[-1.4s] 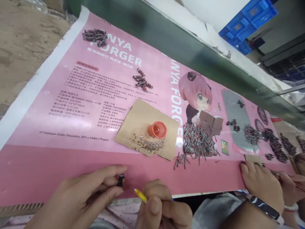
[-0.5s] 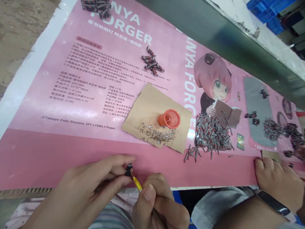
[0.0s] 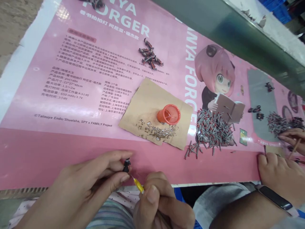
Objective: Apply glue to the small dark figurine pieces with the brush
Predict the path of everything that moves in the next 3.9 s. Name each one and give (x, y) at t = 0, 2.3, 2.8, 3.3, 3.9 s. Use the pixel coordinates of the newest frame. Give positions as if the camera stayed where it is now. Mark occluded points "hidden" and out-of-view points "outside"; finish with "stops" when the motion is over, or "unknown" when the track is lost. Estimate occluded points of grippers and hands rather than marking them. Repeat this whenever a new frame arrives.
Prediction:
yellow-tipped glue brush: (141, 188) hidden hidden (206, 219) (211, 220)
small dark figurine body: (127, 165) hidden hidden hidden (143, 219)

